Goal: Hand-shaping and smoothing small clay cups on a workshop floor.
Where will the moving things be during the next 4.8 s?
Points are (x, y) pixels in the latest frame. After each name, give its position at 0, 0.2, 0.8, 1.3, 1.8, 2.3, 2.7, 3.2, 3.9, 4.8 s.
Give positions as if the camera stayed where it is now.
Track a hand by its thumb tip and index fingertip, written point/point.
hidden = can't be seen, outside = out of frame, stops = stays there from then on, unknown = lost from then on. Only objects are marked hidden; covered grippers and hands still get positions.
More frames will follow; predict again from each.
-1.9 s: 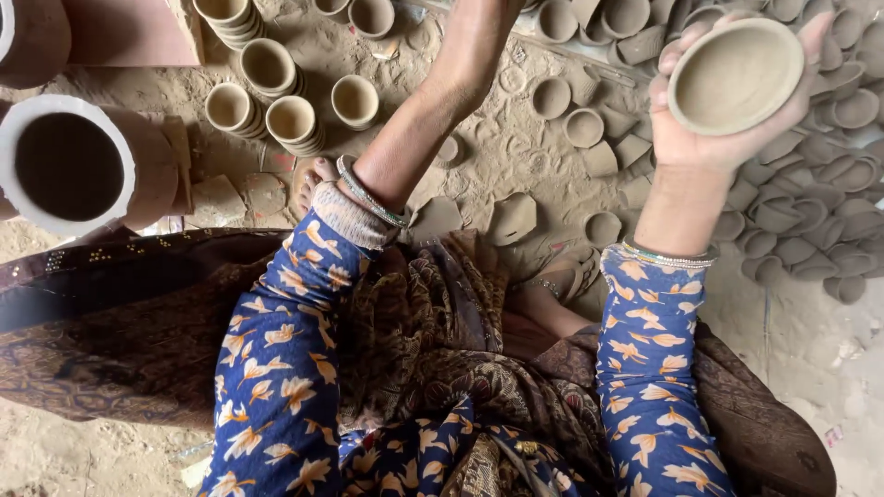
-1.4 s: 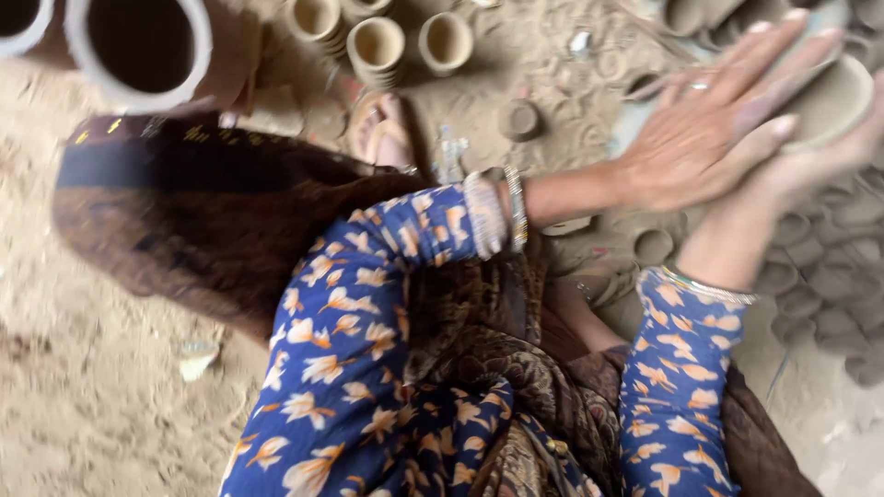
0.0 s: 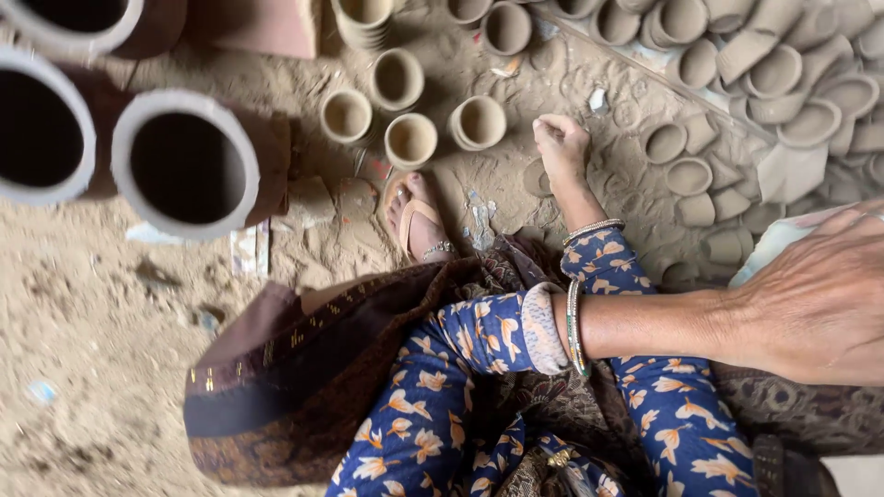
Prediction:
small ribbed clay cup: (664, 142) (664, 142) (685, 110) (703, 129) (748, 163) (831, 230) (851, 221) (856, 201) (867, 158) (823, 166)
grey-green sanding pad: (787, 242) (770, 197) (695, 2) (702, 64) (751, 102) (773, 111) (808, 76) outside outside (853, 97)
left hand: outside (782, 206)/(798, 154) outside outside/(730, 2) (746, 91)/(755, 104) (782, 54)/(801, 87) outside outside outside outside
right hand: (536, 123)/(538, 119) (573, 112)/(576, 112) (615, 128)/(635, 110) (732, 143)/(708, 161) (802, 157)/(767, 142) outside/(834, 192) outside/(882, 188) outside (845, 151)/(795, 151) outside/(843, 145)

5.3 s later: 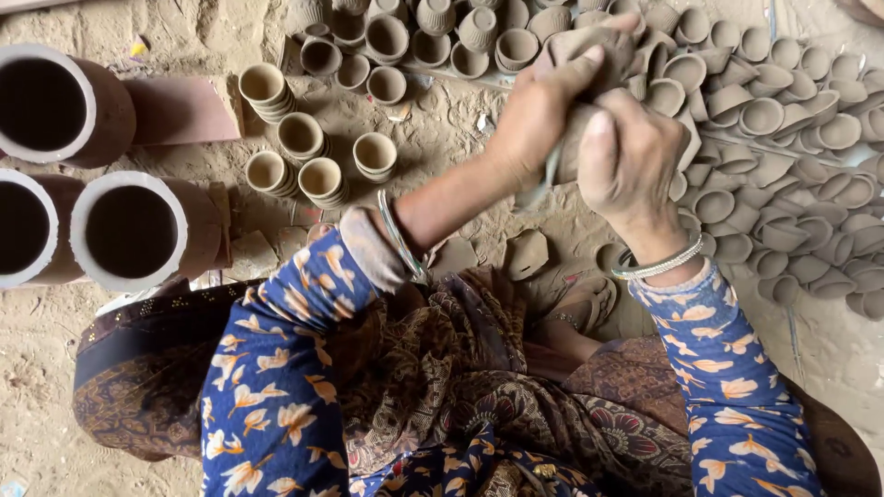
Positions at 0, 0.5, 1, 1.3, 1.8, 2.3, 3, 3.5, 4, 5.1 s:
small ribbed clay cup: (587, 124) hidden hidden hidden (587, 137) (663, 98) (668, 119) (636, 97) (617, 115) (625, 126)
grey-green sanding pad: (580, 69) (646, 132) (583, 123) (540, 116) (524, 157) (543, 157) (580, 157) (582, 152) (513, 80) (534, 91)
left hand: (605, 61)/(637, 26) (684, 203)/(756, 154) (643, 85)/(665, 34) (656, 149)/(706, 94) (560, 85)/(585, 95) (523, 1)/(537, 5) (613, 194)/(650, 133) (622, 152)/(629, 119) (581, 162)/(626, 125) (594, 178)/(647, 142)
right hand: (594, 117)/(594, 118) (620, 123)/(622, 66) (605, 111)/(597, 85) (617, 104)/(591, 81) (615, 118)/(577, 114) (723, 55)/(612, 117) (697, 104)/(653, 71) (672, 67)/(637, 64) (654, 54)/(626, 88) (655, 63)/(626, 93)

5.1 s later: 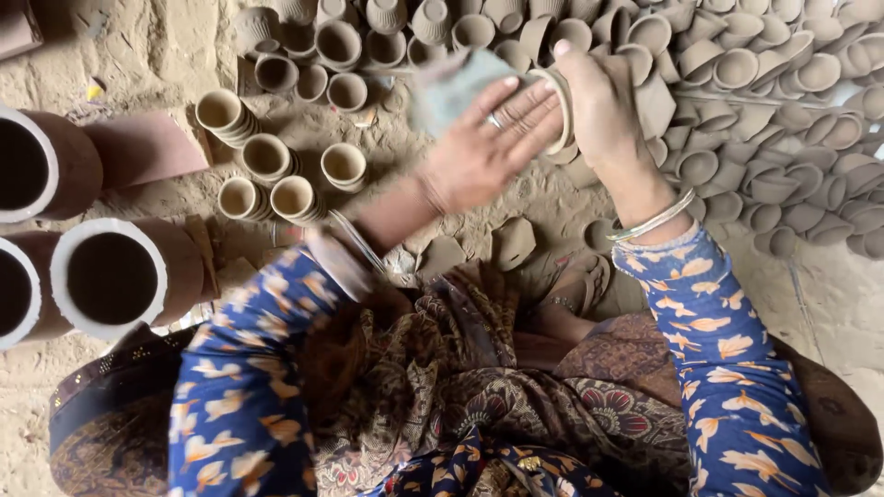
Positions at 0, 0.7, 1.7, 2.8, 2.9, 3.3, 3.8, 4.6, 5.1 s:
small ribbed clay cup: (559, 108) (632, 33) (513, 53) hidden hidden hidden hidden hidden hidden
grey-green sanding pad: (463, 90) (471, 80) (471, 23) (461, 78) (467, 77) (472, 67) (484, 52) (470, 82) (468, 57)
left hand: (541, 164)/(581, 121) (458, 25)/(472, 1) (470, 28)/outside (544, 99)/(528, 30) (536, 95)/(521, 28) (527, 69)/(508, 8) (530, 75)/(524, 10) (526, 111)/(514, 31) (507, 69)/outside
right hand: (574, 42)/(553, 75) outside (541, 73)/(536, 90) (541, 94)/(529, 95) (533, 104)/(524, 105) (530, 102)/(517, 97) (541, 81)/(536, 75) (517, 102)/(516, 117) (526, 103)/(515, 112)

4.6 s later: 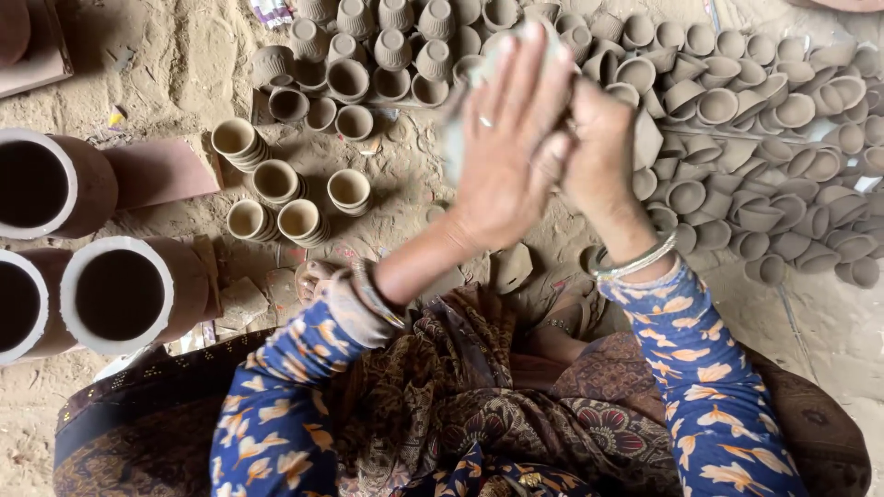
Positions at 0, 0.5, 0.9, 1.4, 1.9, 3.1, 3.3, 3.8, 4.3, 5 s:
small ribbed clay cup: hidden hidden (503, 94) (531, 89) hidden hidden outside (497, 112) (430, 114) (426, 110)
grey-green sanding pad: (490, 90) (490, 65) (489, 47) (481, 76) (471, 109) (289, 20) (324, 37) (428, 87) (418, 54) (416, 47)
left hand: (544, 120)/(536, 42) (527, 78)/(520, 11) (456, 26)/outside (501, 42)/(531, 8) (536, 95)/(534, 25) (376, 18)/outside (396, 38)/outside (495, 131)/(481, 20) (392, 43)/outside (391, 40)/outside
right hand: (535, 111)/(534, 125) (544, 112)/(533, 120) (509, 122)/(505, 87) (520, 127)/(520, 115) (536, 112)/(531, 116) outside outside (482, 113)/(458, 84) (426, 158)/(435, 133) (421, 154)/(432, 125)

